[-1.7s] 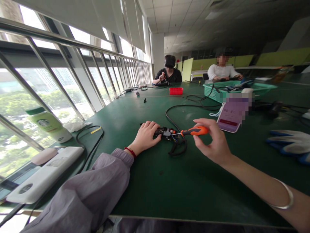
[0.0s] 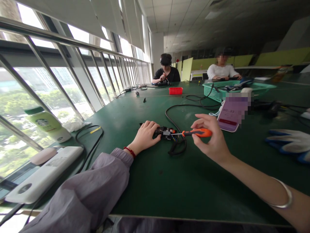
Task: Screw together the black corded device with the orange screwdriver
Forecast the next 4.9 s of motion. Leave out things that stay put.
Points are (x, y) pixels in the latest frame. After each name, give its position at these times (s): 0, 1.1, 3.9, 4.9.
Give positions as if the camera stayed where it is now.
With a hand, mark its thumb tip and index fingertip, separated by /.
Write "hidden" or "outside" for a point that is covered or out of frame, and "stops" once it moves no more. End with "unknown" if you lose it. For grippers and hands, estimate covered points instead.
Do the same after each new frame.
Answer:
right hand: (193, 135)/(195, 118) (190, 136)/(188, 131) stops

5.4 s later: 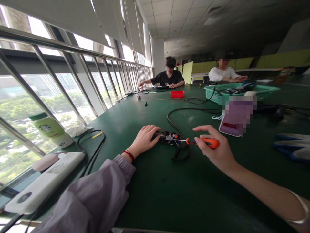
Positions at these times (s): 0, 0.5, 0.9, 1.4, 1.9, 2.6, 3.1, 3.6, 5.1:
orange and black screwdriver: (197, 142) (195, 137) (197, 137) (199, 140) (197, 136) (199, 140) (198, 138) (197, 136) (185, 154)
black corded device: (162, 136) (162, 136) (160, 136) (160, 137) (160, 138) (159, 138) (160, 138) (159, 138) (134, 131)
left hand: (160, 136)/(161, 130) (166, 143)/(164, 133) (167, 144)/(163, 134) (167, 145)/(162, 135) (168, 146)/(163, 135) (168, 145)/(164, 135) (168, 145)/(164, 135) (168, 145)/(164, 136) (140, 132)/(134, 129)
right hand: (195, 140)/(194, 133) (196, 141)/(201, 124) (197, 140)/(202, 122) (197, 137)/(196, 134) (197, 139)/(199, 125) (196, 137)/(196, 133) (197, 137)/(199, 126) (197, 139)/(202, 121) (187, 167)/(178, 159)

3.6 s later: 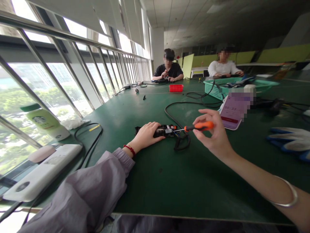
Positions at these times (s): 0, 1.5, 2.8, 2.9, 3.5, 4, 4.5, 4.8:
orange and black screwdriver: (194, 127) (181, 146) (191, 126) (194, 123) (187, 131) stops
black corded device: (156, 131) (131, 124) (147, 122) (159, 127) (162, 130) stops
left hand: (165, 138)/(161, 128) (137, 125)/(131, 122) (152, 124)/(152, 118) (165, 131)/(164, 123) (121, 124)/(129, 117) (128, 125)/(134, 123) (134, 127)/(134, 128) (133, 130)/(133, 130)
right hand: (193, 130)/(199, 113) (183, 158)/(175, 150) (187, 136)/(185, 129) (190, 132)/(188, 123) (186, 140)/(182, 131) stops

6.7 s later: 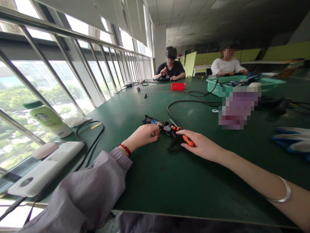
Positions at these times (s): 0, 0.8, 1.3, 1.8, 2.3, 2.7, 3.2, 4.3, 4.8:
orange and black screwdriver: (183, 134) (182, 134) (182, 134) (183, 135) (183, 135) (183, 135) (183, 135) (176, 94) (177, 107)
left hand: (155, 136)/(157, 137) (165, 128)/(167, 127) (163, 127)/(166, 126) (156, 132)/(161, 132) (159, 135)/(160, 136) (169, 126)/(168, 127) (169, 129)/(168, 129) (169, 131)/(169, 130) (168, 133)/(167, 122)
right hand: (182, 146)/(176, 134) (182, 146)/(176, 134) (182, 146)/(176, 134) (183, 147)/(176, 135) (183, 146)/(176, 136) (182, 146)/(176, 136) (183, 146)/(176, 136) (169, 92)/(174, 95) (175, 107)/(175, 110)

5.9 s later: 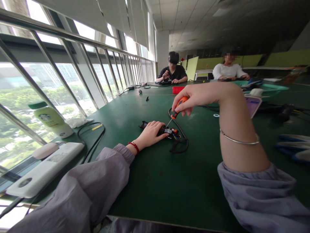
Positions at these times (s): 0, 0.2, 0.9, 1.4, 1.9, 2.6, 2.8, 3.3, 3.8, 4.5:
right hand: (175, 111)/(173, 113) (175, 110)/(174, 113) (175, 112)/(174, 114) (174, 111)/(174, 113) (173, 104)/(179, 106) (169, 106)/(174, 104) (170, 111)/(171, 106) (173, 110)/(168, 105) (171, 109)/(169, 103) (170, 111)/(167, 101)

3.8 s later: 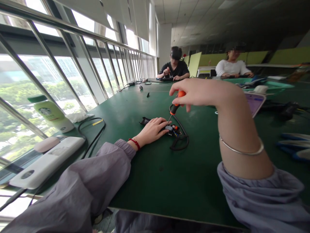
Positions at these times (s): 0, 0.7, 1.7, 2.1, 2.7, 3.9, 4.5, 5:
orange and black screwdriver: (176, 106) (173, 106) (176, 108) (174, 113) (170, 109) (184, 100) (190, 99) (188, 97)
black corded device: (160, 126) (160, 126) (160, 127) (160, 127) (160, 127) (163, 119) (167, 115) (165, 113)
left hand: (169, 130)/(172, 123) (169, 130)/(168, 122) (176, 117)/(168, 107) (182, 111)/(174, 110) (177, 107)/(169, 104) (167, 124)/(164, 117) (168, 117)/(165, 112) (168, 115)/(165, 109)
right hand: (173, 104)/(171, 99) (172, 106)/(169, 97) (167, 105)/(176, 108) (168, 107)/(175, 110) (170, 107)/(172, 108) (185, 96)/(185, 93) (188, 99)/(191, 92) (186, 96)/(189, 91)

